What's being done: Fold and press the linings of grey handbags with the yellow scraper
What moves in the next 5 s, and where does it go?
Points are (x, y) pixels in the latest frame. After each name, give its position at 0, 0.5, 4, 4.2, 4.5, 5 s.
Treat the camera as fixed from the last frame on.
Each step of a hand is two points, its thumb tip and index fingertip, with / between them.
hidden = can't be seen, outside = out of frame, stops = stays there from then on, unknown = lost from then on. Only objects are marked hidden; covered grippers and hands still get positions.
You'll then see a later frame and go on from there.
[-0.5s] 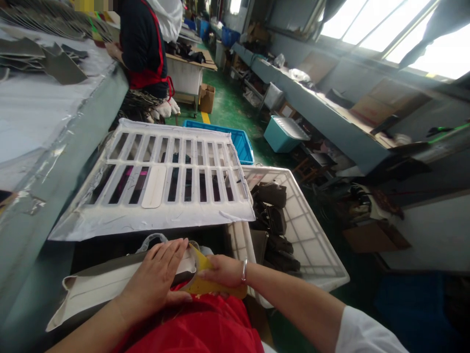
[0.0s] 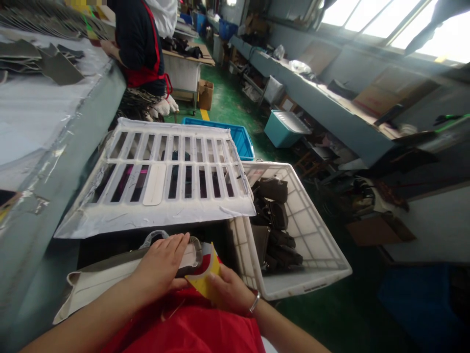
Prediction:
yellow plastic scraper: (210, 280) (204, 281) hidden (212, 254) (238, 259) (210, 238)
left hand: (185, 275)/(188, 237) (190, 262)/(193, 235) (195, 260)/(193, 232) (195, 255)/(192, 234) (183, 266)/(185, 238) (184, 270)/(185, 237)

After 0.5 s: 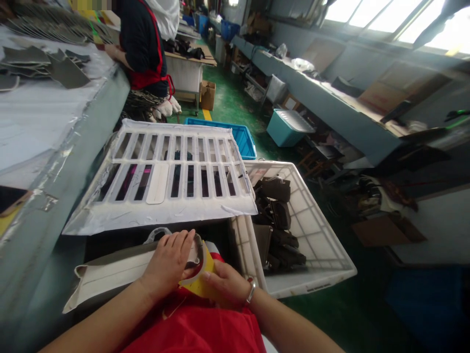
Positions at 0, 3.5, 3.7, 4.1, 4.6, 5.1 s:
yellow plastic scraper: (205, 277) hidden (212, 251) (237, 255) (210, 234) (206, 226)
left hand: (191, 259)/(194, 232) (196, 256)/(194, 230) (195, 252)/(193, 232) (184, 262)/(186, 235) (185, 266)/(186, 235) (183, 269)/(185, 238)

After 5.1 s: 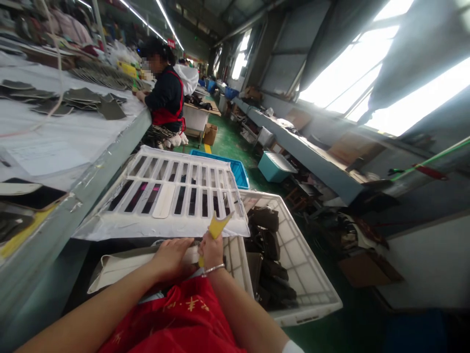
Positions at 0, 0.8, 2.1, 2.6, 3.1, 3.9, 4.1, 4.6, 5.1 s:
yellow plastic scraper: (214, 231) (207, 231) (116, 243) (108, 243) (119, 245) (134, 246) (131, 243) (145, 250) (168, 265)
grey handbag with white lining: (143, 265) (145, 261) (158, 262) (158, 261) (163, 265) (154, 259) (152, 259) (153, 260) (128, 271)
left hand: (193, 266)/(194, 242) (184, 263)/(185, 235) (75, 269)/(116, 265) (80, 268)/(116, 265) (100, 277)/(107, 275) (95, 257)/(111, 251) (95, 256)/(109, 251) (112, 250)/(124, 242) (81, 256)/(102, 258)
right hand: (207, 232)/(207, 230) (200, 224)/(202, 232) (82, 248)/(106, 243) (71, 255)/(97, 249) (84, 254)/(106, 250) (101, 249)/(128, 247) (94, 246)/(124, 246) (119, 250)/(132, 248) (163, 256)/(173, 259)

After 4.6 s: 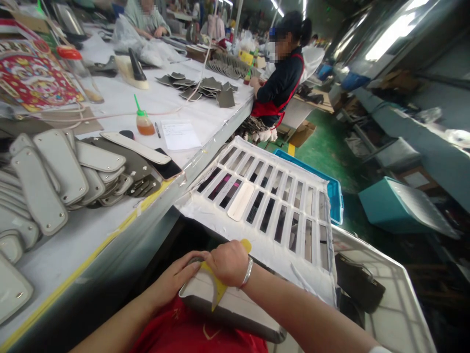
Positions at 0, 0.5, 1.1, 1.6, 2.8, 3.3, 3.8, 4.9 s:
yellow plastic scraper: (222, 275) (256, 349) outside hidden (156, 351) (159, 344) (178, 334) (176, 321)
grey handbag with white lining: (231, 304) (208, 309) (224, 310) (227, 310) (227, 318) (232, 306) (241, 301) (242, 296)
left hand: (199, 262)/(208, 252) (178, 260)/(188, 260) (193, 269)/(199, 264) (190, 273)/(200, 267) (162, 266)/(194, 263) (183, 256)/(198, 257) (198, 258)/(203, 261) (224, 261)/(221, 247)
right hand: (202, 260)/(211, 260) (255, 333)/(261, 340) outside/(216, 347) unknown

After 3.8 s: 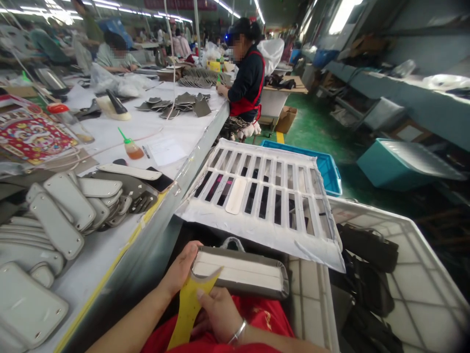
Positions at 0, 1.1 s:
left hand: (197, 246)/(203, 250) (221, 245)/(218, 236)

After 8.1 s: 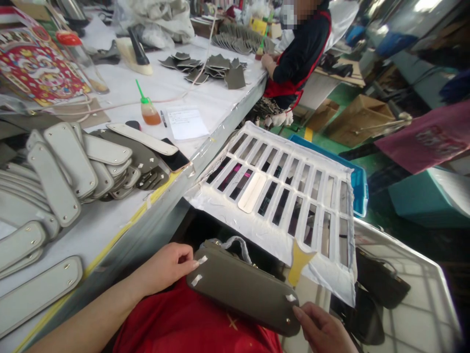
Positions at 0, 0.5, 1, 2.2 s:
grey handbag with white lining: (234, 261) (234, 261) (221, 258) (222, 261)
grey oblong base panel with studs: (244, 290) (241, 291) (244, 296) (249, 300)
right hand: (293, 307)/(302, 328) (299, 311)/(307, 329) (306, 323)/(311, 337) (305, 325)/(316, 336)

